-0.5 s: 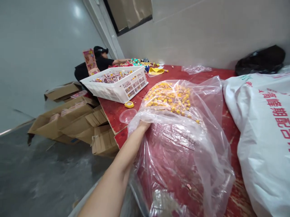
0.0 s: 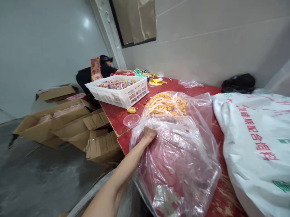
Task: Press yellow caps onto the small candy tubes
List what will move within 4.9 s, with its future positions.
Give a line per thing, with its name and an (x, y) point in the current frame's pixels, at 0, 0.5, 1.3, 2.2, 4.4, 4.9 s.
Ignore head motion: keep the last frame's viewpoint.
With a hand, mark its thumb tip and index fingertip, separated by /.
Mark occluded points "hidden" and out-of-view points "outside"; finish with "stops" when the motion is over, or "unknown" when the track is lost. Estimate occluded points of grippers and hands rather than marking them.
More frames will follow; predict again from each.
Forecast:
candy tube with yellow cap: hidden (196, 200) hidden outside hidden hidden
candy tube with yellow cap: hidden (167, 148) (167, 148) (167, 148) (168, 163) outside
white printed woven sack: (258, 145) outside outside stops
left hand: (159, 124)/(158, 124) (200, 210)/(190, 190) unknown

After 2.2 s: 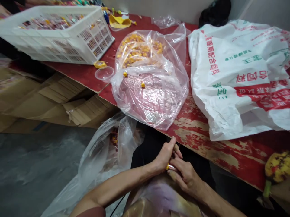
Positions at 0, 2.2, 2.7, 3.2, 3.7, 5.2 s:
candy tube with yellow cap: (143, 85) (146, 94) (165, 120) (171, 127) (198, 148) (178, 169)
left hand: (175, 136)/(181, 157) (146, 94)/(149, 95) (167, 123)/(162, 118) (170, 129)/(167, 124) (195, 149)/(192, 144) (181, 136)/(189, 160)

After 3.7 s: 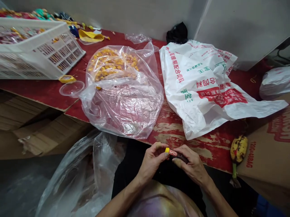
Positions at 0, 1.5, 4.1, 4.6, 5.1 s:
candy tube with yellow cap: (171, 152) (153, 179) hidden hidden hidden
candy tube with yellow cap: (98, 89) (98, 89) hidden (112, 110) (146, 132)
left hand: (170, 153)/(169, 148) (157, 143)/(168, 165) (101, 88)/(105, 91) (117, 110)/(117, 112) (147, 135)/(144, 131)
right hand: (175, 158)/(172, 151) (153, 182)/(152, 179) unknown

